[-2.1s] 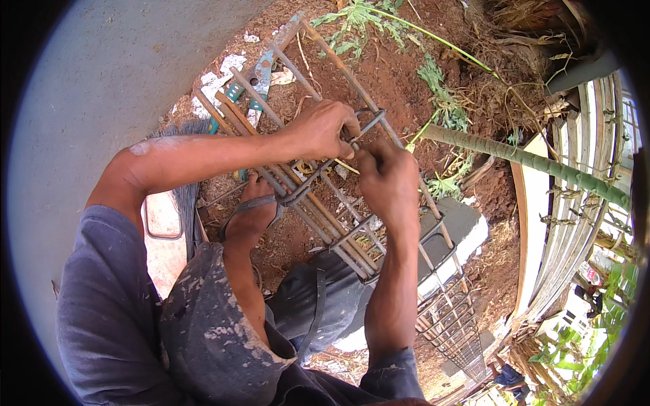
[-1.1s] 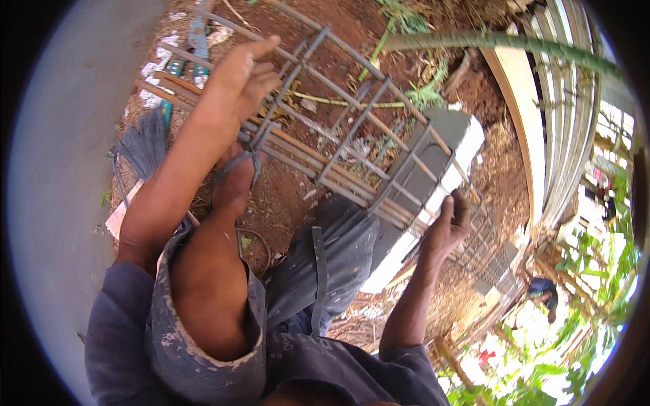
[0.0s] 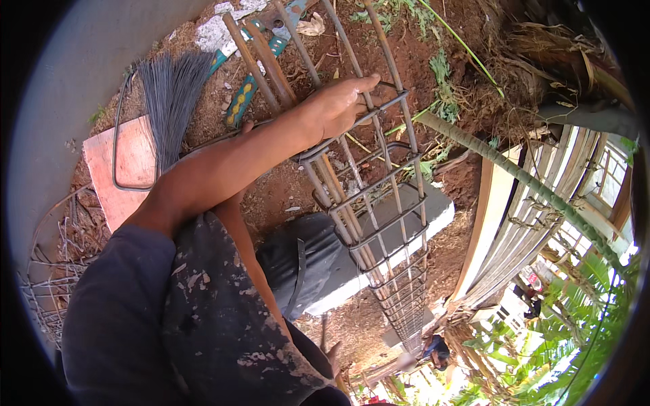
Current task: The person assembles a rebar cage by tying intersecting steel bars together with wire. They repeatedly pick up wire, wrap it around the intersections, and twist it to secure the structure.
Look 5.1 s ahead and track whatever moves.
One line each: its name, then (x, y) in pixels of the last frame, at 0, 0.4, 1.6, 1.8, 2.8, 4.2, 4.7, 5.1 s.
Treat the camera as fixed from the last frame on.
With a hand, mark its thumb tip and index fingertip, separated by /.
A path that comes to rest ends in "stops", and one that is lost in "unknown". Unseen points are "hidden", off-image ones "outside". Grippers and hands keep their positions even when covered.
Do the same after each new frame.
steel tying pincers: (386, 303) (385, 331) (437, 151) (429, 164) (395, 164) (435, 144) (411, 168) (406, 172)
left hand: (377, 74)/(375, 85) (382, 74)/(383, 84) (392, 96)/(387, 98) (350, 149)/(375, 99) (395, 185)/(429, 182) (437, 152)/(454, 116) (411, 185)/(443, 174) (398, 205)/(417, 190)
right hand: (332, 340)/(348, 334) (372, 344)/(375, 329) (434, 154)/(450, 170) (424, 152)/(432, 183) (395, 195)/(393, 210) (462, 147)/(470, 114) (417, 215)/(414, 213) (403, 222)/(403, 213)

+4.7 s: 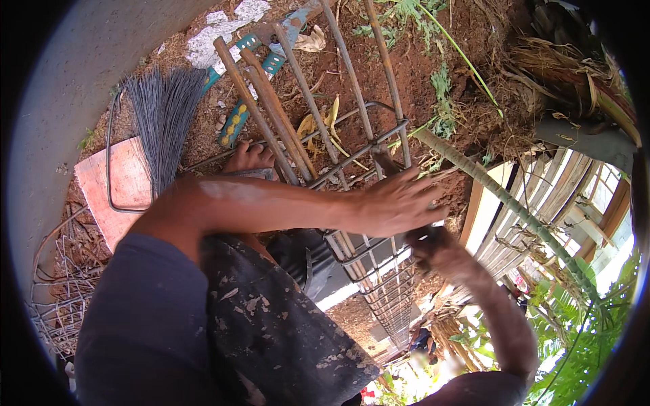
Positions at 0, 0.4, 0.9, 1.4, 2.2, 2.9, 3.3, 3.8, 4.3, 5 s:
steel tying pincers: (404, 198) (399, 201) (410, 203) (417, 209) (427, 178) (333, 314) (331, 308) (344, 301) stops
thin tie wire: hidden hidden hidden hidden hidden hidden hidden (331, 332) (347, 330) (345, 310)
left hand: (403, 215)/(435, 209) (389, 234)/(409, 221) (411, 216)/(440, 216) (409, 201)/(450, 188) (426, 190)/(443, 166) (335, 294)/(342, 287) (317, 331)/(325, 333) (324, 332)/(323, 325) (363, 339)/(357, 331) (353, 310)/(346, 305)
right hand: (407, 247)/(405, 244) (393, 254)/(394, 242) (414, 241)/(410, 248) (439, 223)/(421, 217) (452, 188)/(458, 178) (347, 340)/(309, 336) (310, 316)/(322, 310) (325, 323)/(317, 301) (329, 334)/(334, 319) (333, 321)/(333, 311)

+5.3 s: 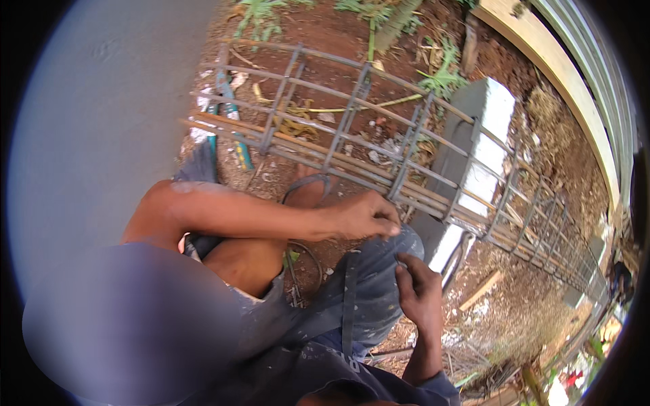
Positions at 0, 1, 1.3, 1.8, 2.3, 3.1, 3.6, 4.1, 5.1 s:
thin tie wire: (398, 247) (400, 212) (390, 189) (416, 156) (410, 144) (365, 113) (352, 103) (353, 105) (357, 102)
left hand: (396, 232)/(392, 234) (397, 201)/(397, 194) (392, 177)/(393, 171) (405, 138)/(405, 123) (400, 134)/(401, 118) (347, 93)/(347, 92) (349, 88)/(347, 87) (348, 91)/(345, 90) (354, 93)/(351, 89)
right hand: (399, 269)/(399, 256) (398, 237)/(399, 228) (401, 216)/(399, 208) (431, 179)/(430, 173) (422, 167)/(420, 163) (376, 140)/(377, 138) (360, 120)/(360, 119) (361, 121)/(362, 118) (357, 110)/(356, 116)

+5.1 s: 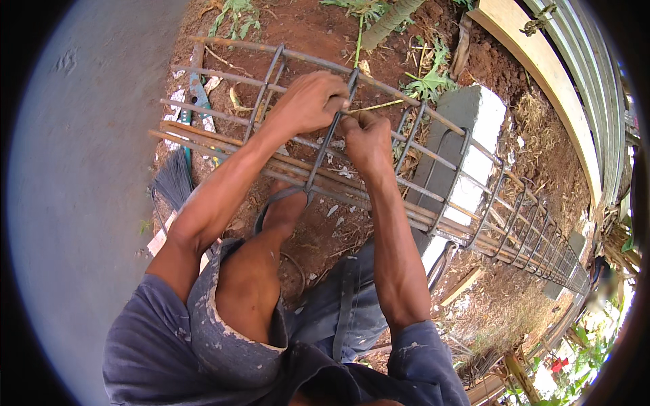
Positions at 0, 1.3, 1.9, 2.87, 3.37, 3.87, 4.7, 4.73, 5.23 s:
steel tying pincers: (441, 266) (441, 267) (499, 259) (387, 98) (422, 122) (412, 142) (424, 133) (422, 131) (426, 121)
left hand: (342, 101)/(339, 96) (338, 124)/(353, 102) (389, 171)/(388, 159) (415, 162)/(415, 151) (421, 128)/(413, 96) (440, 148)/(441, 123) (447, 141)/(454, 107) (445, 137)/(452, 103) (431, 122)/(430, 93)
right hand: (345, 119)/(342, 124) (438, 250)/(460, 244) (490, 283)/(492, 247) (436, 98)/(392, 92) (415, 106)/(420, 100) (429, 161)/(444, 175) (446, 155)/(448, 151) (444, 152)/(447, 147) (435, 120)/(452, 123)

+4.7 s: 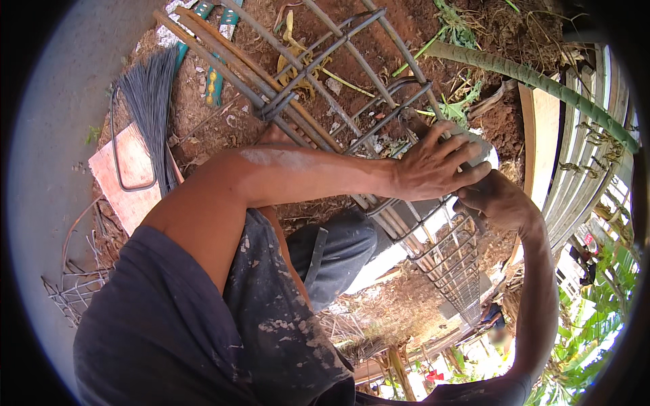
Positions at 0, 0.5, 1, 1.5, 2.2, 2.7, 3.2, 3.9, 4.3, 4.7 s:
steel tying pincers: (448, 167) (456, 163) (454, 145) (448, 156) (396, 270) (440, 237) (445, 245) stops
thin tie wire: hidden hidden hidden hidden hidden hidden (386, 261) (390, 213) (388, 176) (394, 184)
left hand: (458, 180)/(488, 170) (455, 162)/(476, 148) (456, 158)/(467, 127) (449, 167)/(452, 157) (359, 281)/(369, 281) (367, 269)/(371, 265) (375, 257)/(375, 245) (398, 190)/(406, 186) (386, 166)/(388, 154) (387, 172)/(401, 175)
right hand: (457, 196)/(457, 190) (469, 173)/(474, 178) (475, 157)/(495, 130) (469, 180)/(470, 172) (390, 298)/(379, 275) (409, 255)/(427, 257) (374, 270)/(375, 256) (378, 250)/(377, 240) (389, 194)/(384, 185) (392, 197)/(392, 196)

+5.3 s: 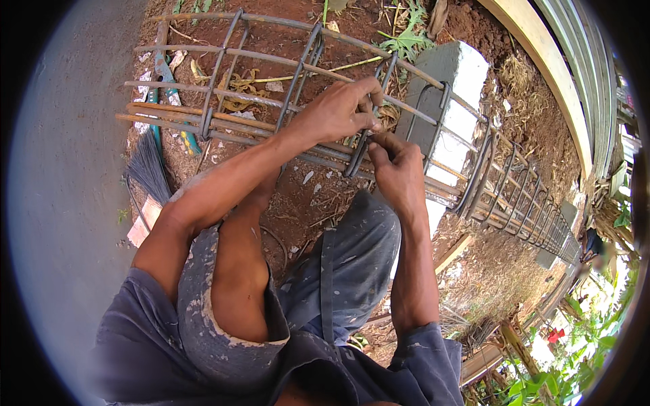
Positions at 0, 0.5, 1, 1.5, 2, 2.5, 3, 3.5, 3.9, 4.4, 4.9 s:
steel tying pincers: (477, 178) (477, 178) (477, 178) (479, 176) (493, 186) (427, 130) (425, 133) (433, 161) (422, 185) (440, 130) (435, 146)
thin tie wire: (374, 130) (387, 123) (374, 157) hidden hidden hidden hidden hidden hidden hidden hidden
left hand: (374, 127)/(375, 106) (367, 140)/(385, 107) (362, 142)/(381, 130) (386, 199)/(397, 186) (393, 197)/(405, 191) (393, 203)/(405, 197) (401, 202)/(409, 193) (444, 167)/(445, 150) (446, 202)/(451, 187) (459, 140)/(456, 114) (446, 153)/(453, 123)
right hand: (376, 145)/(373, 142) (396, 130)/(395, 129) (394, 167)/(392, 157) (470, 188)/(484, 178) (492, 193)/(495, 187) (478, 164)/(442, 125) (470, 149)/(430, 127) (462, 168)/(458, 159) (431, 219)/(436, 235) (475, 109)/(473, 93) (476, 193)/(469, 108)

